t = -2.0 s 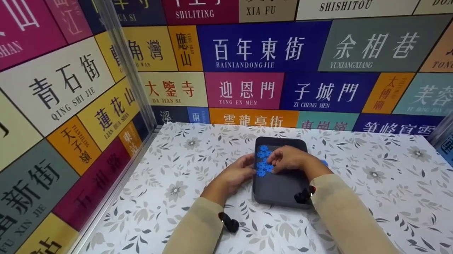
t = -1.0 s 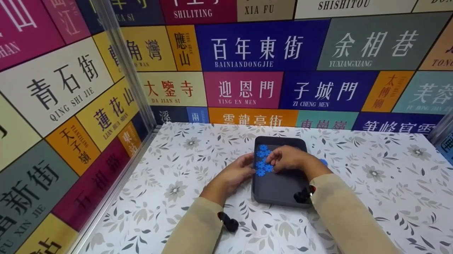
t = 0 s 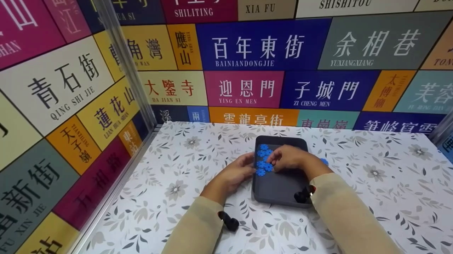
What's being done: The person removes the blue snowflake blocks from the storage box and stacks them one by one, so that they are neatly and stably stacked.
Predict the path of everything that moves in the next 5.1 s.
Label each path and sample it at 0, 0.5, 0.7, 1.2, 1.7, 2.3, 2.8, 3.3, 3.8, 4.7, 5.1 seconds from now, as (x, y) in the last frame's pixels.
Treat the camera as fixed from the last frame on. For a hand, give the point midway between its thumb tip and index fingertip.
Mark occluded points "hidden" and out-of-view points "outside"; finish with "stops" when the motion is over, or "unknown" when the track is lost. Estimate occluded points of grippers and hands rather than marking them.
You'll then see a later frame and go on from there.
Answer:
blue snowflake block: (269, 167) (268, 166) (268, 163) (282, 142) (308, 147) (324, 158) (322, 161) stops
right hand: (276, 164) (274, 160) (275, 157) (289, 139) (314, 141) (329, 153) (329, 156) (330, 157) (331, 151) (305, 150) (296, 142)

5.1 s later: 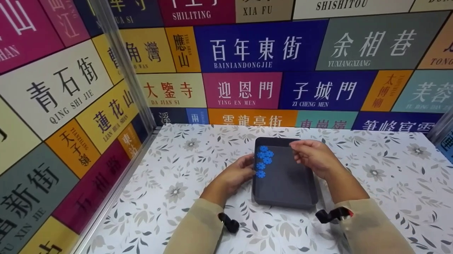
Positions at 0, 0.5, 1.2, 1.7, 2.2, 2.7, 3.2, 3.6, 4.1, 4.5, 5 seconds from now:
blue snowflake block: (268, 160) (268, 160) (268, 160) (268, 160) (268, 160) (268, 160) (266, 160) (266, 159) (270, 136) (279, 126) (300, 132)
right hand: (295, 142) (280, 130) (274, 141) (272, 152) (272, 156) (272, 157) (273, 158) (273, 155) (276, 131) (286, 121) (307, 126)

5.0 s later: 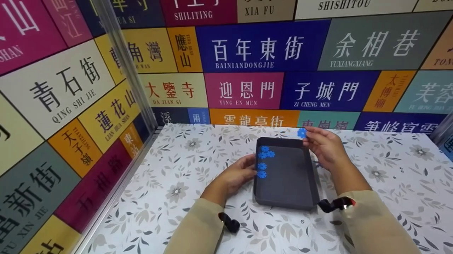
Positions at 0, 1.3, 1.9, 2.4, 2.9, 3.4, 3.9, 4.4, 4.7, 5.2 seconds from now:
blue snowflake block: (302, 133) (325, 161) stops
right hand: (309, 127) (331, 154) (330, 156) (331, 156) (333, 153) (322, 147) (309, 143) (299, 141) (291, 134) (282, 128)

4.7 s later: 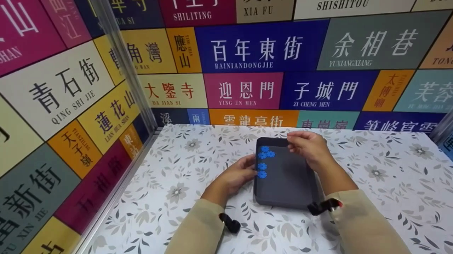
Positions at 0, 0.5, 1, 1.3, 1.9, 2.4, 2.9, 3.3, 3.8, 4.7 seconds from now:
blue snowflake block: (271, 154) (271, 154) (271, 154) (271, 154) (271, 154) (271, 152) (271, 152) (273, 144) (284, 140) (313, 147)
right hand: (291, 134) (282, 128) (279, 140) (278, 144) (275, 150) (276, 150) (278, 145) (279, 137) (291, 133) (321, 140)

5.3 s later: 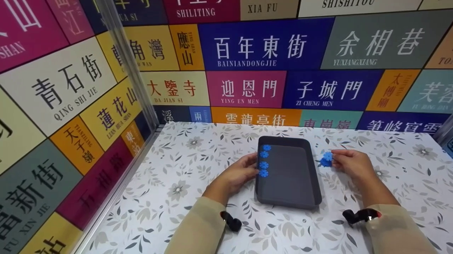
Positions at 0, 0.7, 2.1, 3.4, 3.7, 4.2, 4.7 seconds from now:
right hand: (334, 150) (334, 153) (327, 147) (282, 133) (280, 127) (280, 134) (269, 153)

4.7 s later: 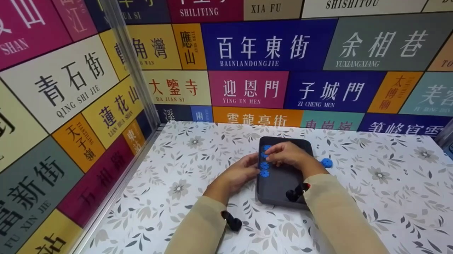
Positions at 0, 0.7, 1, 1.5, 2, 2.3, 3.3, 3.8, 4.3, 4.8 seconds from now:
blue snowflake block: (265, 174) (265, 174) (264, 173) (264, 171) (265, 167) (267, 163) (281, 141) (304, 144) (329, 152) (331, 157)
right hand: (270, 153) (269, 166) (269, 169) (269, 168) (271, 162) (271, 156) (288, 134) (310, 138) (336, 145) (337, 153)

